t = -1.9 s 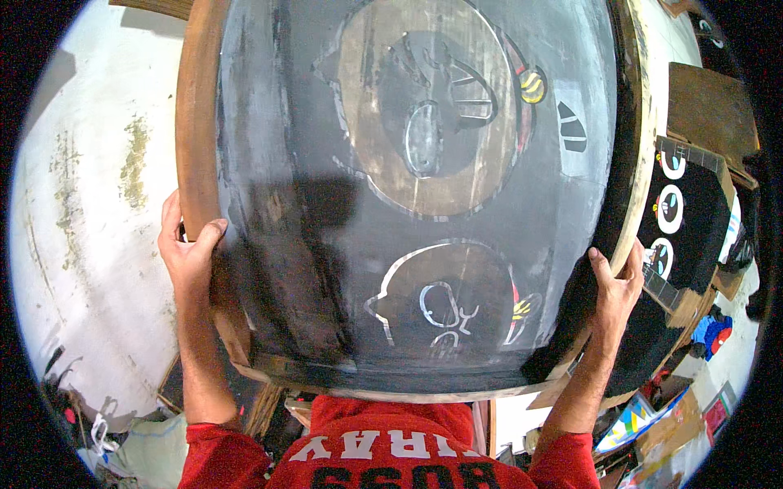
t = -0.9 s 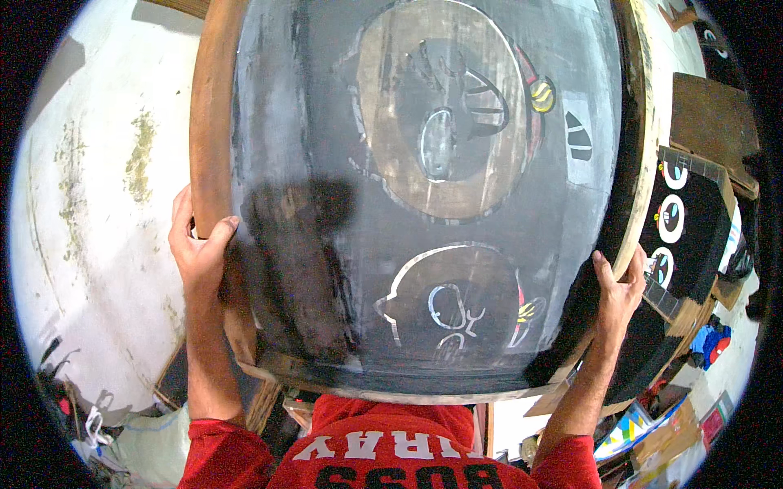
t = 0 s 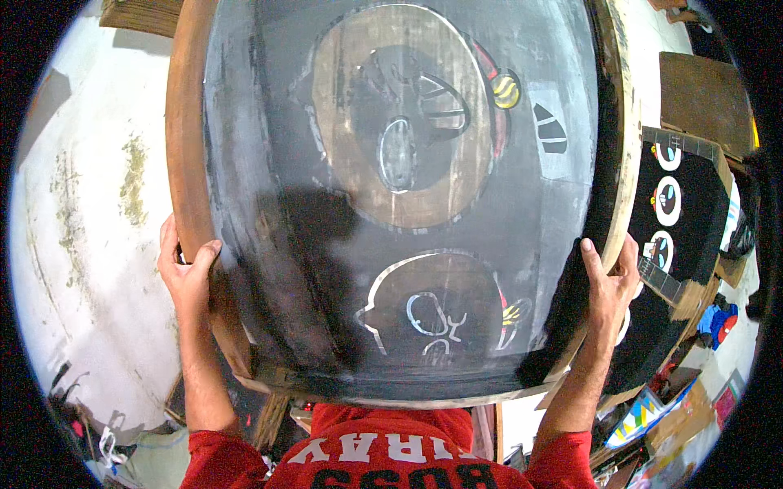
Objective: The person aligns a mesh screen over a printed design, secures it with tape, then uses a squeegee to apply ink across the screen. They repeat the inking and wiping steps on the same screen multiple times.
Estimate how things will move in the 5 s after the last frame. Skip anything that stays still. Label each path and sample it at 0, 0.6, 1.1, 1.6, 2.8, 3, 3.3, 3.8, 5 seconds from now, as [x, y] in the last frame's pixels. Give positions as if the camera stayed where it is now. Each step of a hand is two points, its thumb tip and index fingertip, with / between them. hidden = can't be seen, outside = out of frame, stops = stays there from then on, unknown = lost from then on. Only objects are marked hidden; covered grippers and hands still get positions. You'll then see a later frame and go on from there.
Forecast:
wooden-framed gray mesh screen: [391, 132] [378, 131] [383, 133] [397, 134] [408, 138] [408, 137] [406, 136] [395, 134] [397, 133]
left hand: [209, 243]/[190, 212] [208, 247]/[187, 212] [210, 248]/[190, 213] [212, 249]/[191, 214] [218, 251]/[193, 214] [219, 252]/[193, 215] [216, 247]/[190, 215] [209, 244]/[177, 206] [168, 268]/[171, 256]
right hand: [584, 243]/[608, 232] [582, 242]/[607, 230] [584, 244]/[610, 228] [587, 245]/[611, 229] [592, 244]/[611, 233] [592, 244]/[612, 232] [591, 245]/[614, 231] [584, 243]/[609, 231] [605, 216]/[627, 202]

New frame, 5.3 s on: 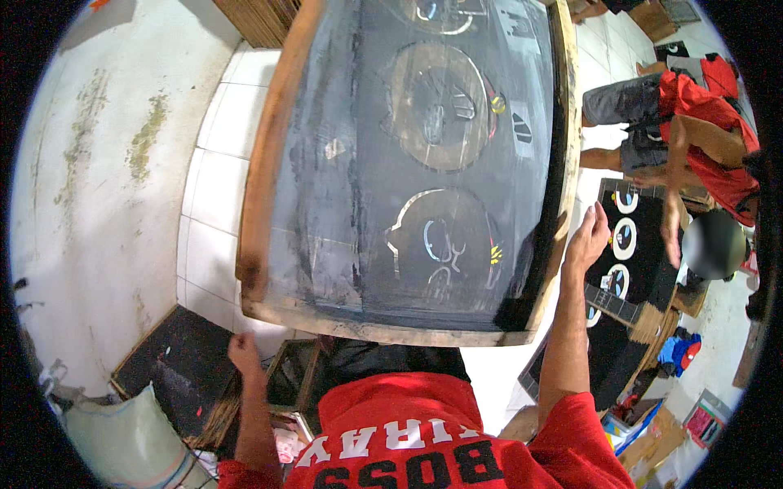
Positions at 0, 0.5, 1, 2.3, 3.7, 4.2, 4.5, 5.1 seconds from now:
roll of clear tape: hidden hidden hidden [267, 466] [413, 473] [408, 298] [485, 243] [586, 231]
long strip of clear tape: hidden hidden hidden hidden hidden hidden [439, 235] [289, 252]
left hand: [249, 335]/[248, 335] [334, 370]/[301, 362] [336, 400]/[334, 403] outside/[228, 442] [446, 456]/[369, 468] [424, 323]/[422, 307] [419, 220]/[408, 230] [246, 288]/[241, 292]
right hand: [591, 208]/[596, 203] [525, 179]/[532, 161] [401, 133]/[403, 106] [315, 477]/[301, 471] [464, 449]/[463, 449] [443, 333]/[445, 315] [500, 254]/[492, 194] [608, 274]/[609, 269]

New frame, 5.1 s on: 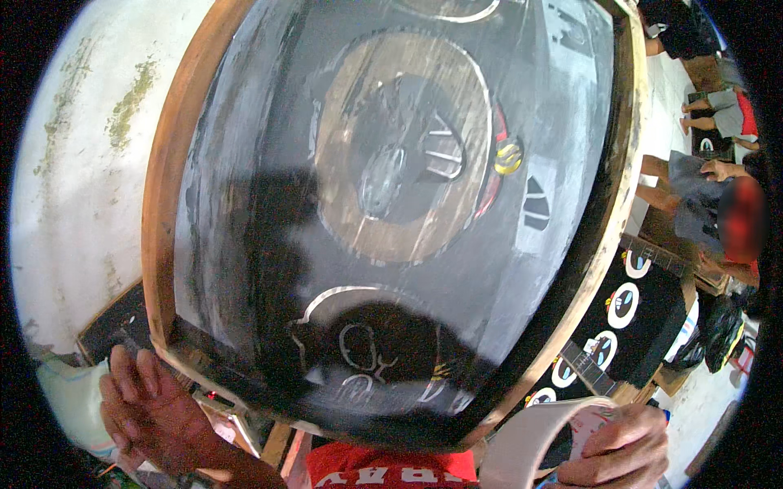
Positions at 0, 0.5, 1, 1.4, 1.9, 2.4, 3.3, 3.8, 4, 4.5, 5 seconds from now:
roll of clear tape: [553, 450] [553, 204] [559, 195] [559, 195] [559, 195] [559, 195] [559, 195] [559, 195] [559, 195] [428, 316] [369, 355]
long strip of clear tape: [144, 355] [136, 393] [335, 335] [368, 304] [366, 302] [355, 297] [376, 301] stops
left hand: [109, 390]/[113, 382] [115, 407]/[120, 394] [251, 327]/[219, 293] [295, 294]/[246, 253] [301, 294]/[250, 252] [302, 292]/[251, 250] [360, 345]/[352, 285] [368, 328]/[349, 273] [380, 316]/[331, 254] [448, 373]/[365, 245] [392, 391]/[358, 301]
right hand: outside [527, 244]/[554, 185] [460, 350]/[523, 340] [463, 308]/[512, 307] [468, 308]/[505, 307] [361, 338]/[351, 295] [420, 364]/[449, 309] [424, 356]/[450, 298] [472, 331]/[490, 284] [458, 342]/[455, 304] [413, 386]/[413, 366]

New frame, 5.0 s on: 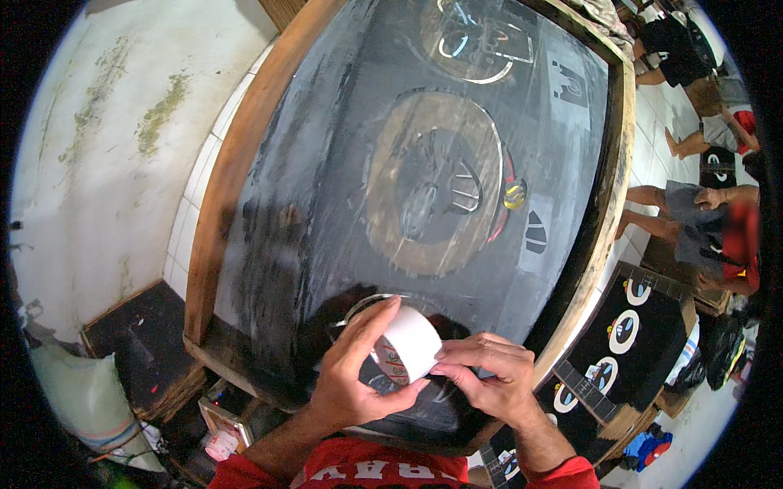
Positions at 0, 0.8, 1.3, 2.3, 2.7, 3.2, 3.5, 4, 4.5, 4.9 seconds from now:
roll of clear tape: [404, 345] [342, 318] [356, 321] [425, 352] [509, 427] [526, 292] stops
short strip of clear tape: hidden hidden hidden [374, 318] [158, 329] [242, 291] [307, 262] [411, 217] stops
left hand: [417, 381]/[396, 302] [345, 360]/[351, 282] [346, 367]/[357, 283] [344, 319]/[335, 318] [138, 416]/[128, 411] [161, 397]/[160, 360] [334, 277]/[323, 259] [394, 213]/[396, 192] [391, 208]/[372, 152] [403, 275]/[416, 237]
right hand: [435, 376]/[437, 357] [375, 346]/[380, 337] [388, 353]/[390, 339] [424, 394]/[446, 316] outside [464, 355]/[531, 336] [427, 350]/[476, 335] [431, 258]/[473, 254] [428, 259]/[474, 250] [428, 259]/[474, 247]

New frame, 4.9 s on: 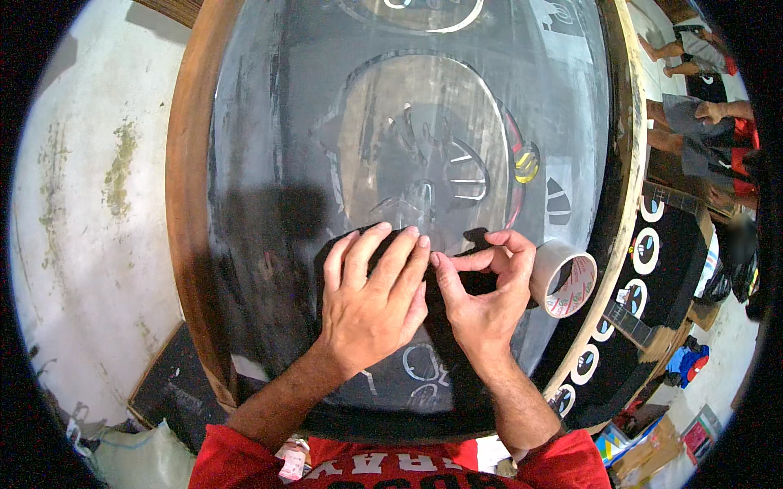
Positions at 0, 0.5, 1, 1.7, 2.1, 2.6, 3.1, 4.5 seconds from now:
roll of clear tape: [563, 279] [563, 279] [559, 279] [560, 274] [432, 391] [345, 466] [335, 472] [315, 458]
left hand: [416, 287]/[420, 242] [431, 270]/[406, 203] [470, 299]/[467, 220] [402, 382]/[318, 362] [408, 451]/[315, 444] [374, 468]/[324, 448] [347, 476]/[320, 458] [319, 438]/[317, 452]
right hand: [439, 259]/[489, 235] [511, 343]/[542, 335] [535, 316]/[550, 293] [550, 302]/[552, 294] [464, 404]/[462, 393] [384, 472]/[367, 457] [404, 448]/[390, 443] [459, 407]/[455, 406]

